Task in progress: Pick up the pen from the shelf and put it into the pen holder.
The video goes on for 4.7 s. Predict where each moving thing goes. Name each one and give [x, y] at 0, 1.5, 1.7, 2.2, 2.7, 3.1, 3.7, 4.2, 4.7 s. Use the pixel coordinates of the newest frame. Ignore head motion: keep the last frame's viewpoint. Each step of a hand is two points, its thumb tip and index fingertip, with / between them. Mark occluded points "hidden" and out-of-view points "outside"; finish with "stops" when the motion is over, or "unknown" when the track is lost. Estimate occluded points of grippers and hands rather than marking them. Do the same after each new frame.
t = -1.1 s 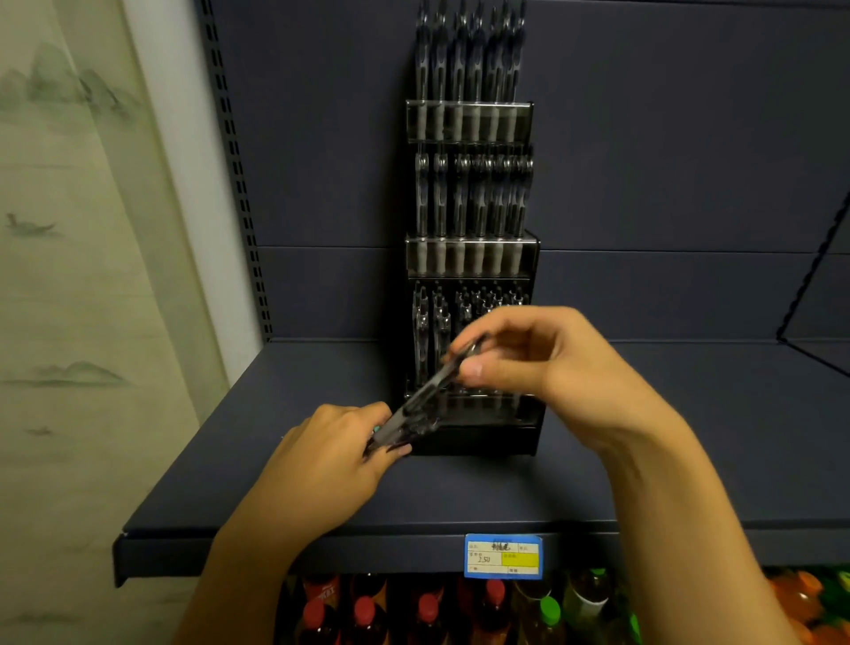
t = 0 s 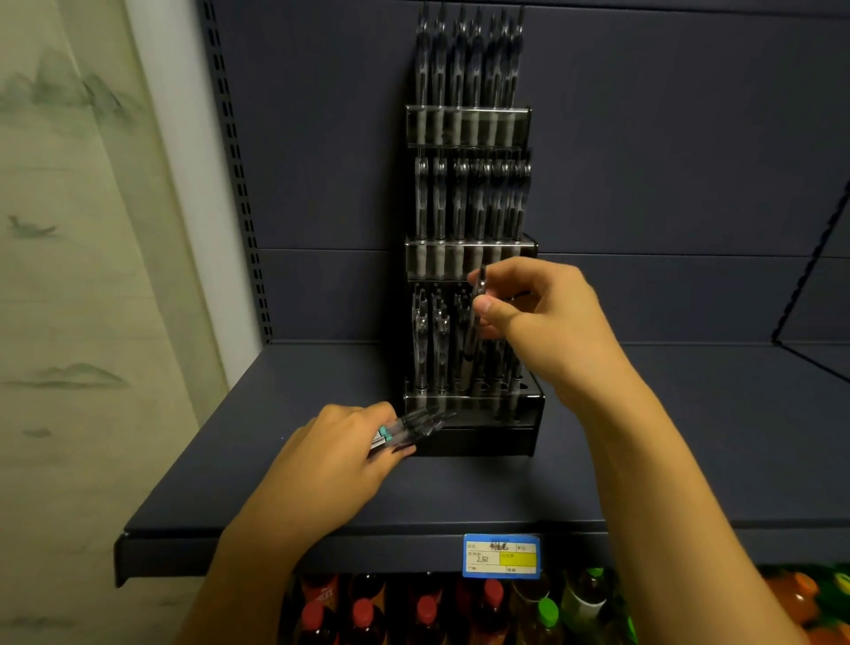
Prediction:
black gel pen: [473, 326] [464, 343] stops
black gel pen: hidden [410, 438] [424, 424] [460, 364] [504, 326] [487, 350] [483, 354] [485, 346] [485, 346]
black gel pen: hidden hidden hidden hidden hidden hidden hidden [433, 443] [463, 388]
black gel pen: [404, 432] [402, 451] [407, 446] [412, 442] [416, 445] [412, 446] [412, 444] [405, 452] [408, 450]
left hand: [414, 444]/[385, 454] [432, 455]/[408, 453] [427, 453]/[404, 454] [422, 449]/[402, 452] [427, 452]/[401, 461] [421, 454]/[396, 464] [426, 452]/[401, 462] [437, 457]/[414, 462] [431, 454]/[404, 468]
right hand: [479, 296]/[475, 281] [430, 428]/[435, 422] [453, 412]/[459, 410] [511, 327]/[508, 315] [503, 276]/[524, 275] [468, 313]/[499, 312] [465, 348]/[500, 352] [445, 453]/[430, 421] [500, 361]/[486, 338]

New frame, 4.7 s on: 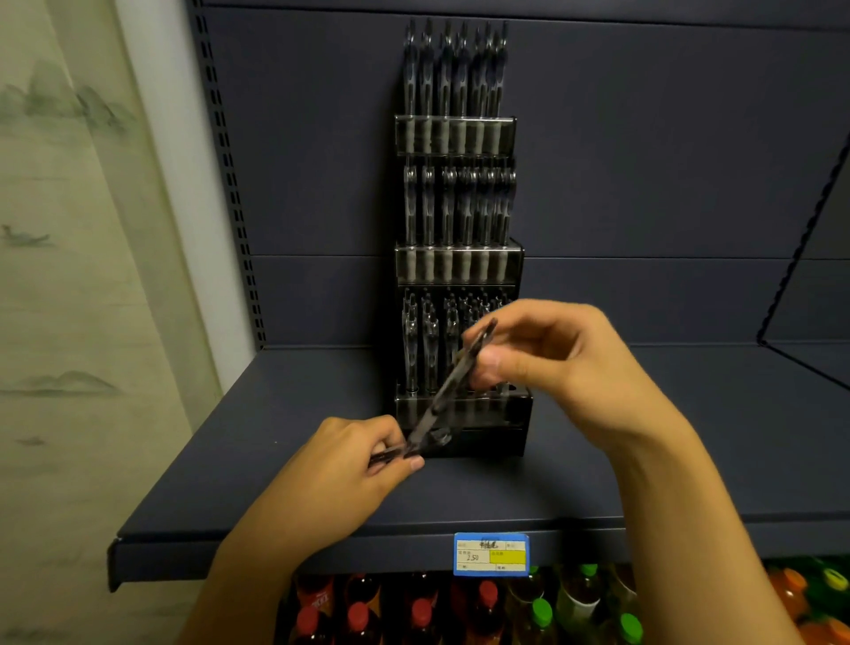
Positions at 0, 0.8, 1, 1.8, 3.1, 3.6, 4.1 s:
black gel pen: [449, 388] [498, 345] [493, 356] [494, 349] stops
black gel pen: [398, 451] [406, 440] [406, 441] [427, 430] [521, 333] [515, 355] [514, 353]
left hand: [422, 455]/[395, 469] [422, 448]/[400, 461] [422, 449]/[398, 462] [433, 438]/[411, 452] [426, 437]/[406, 454] [431, 428]/[412, 446] [439, 405]/[414, 423]
right hand: [486, 362]/[473, 340] [503, 314]/[505, 301] [491, 336]/[502, 333] [441, 438]/[436, 415] [524, 302]/[531, 281] [507, 345]/[523, 330] [523, 354]/[530, 349]

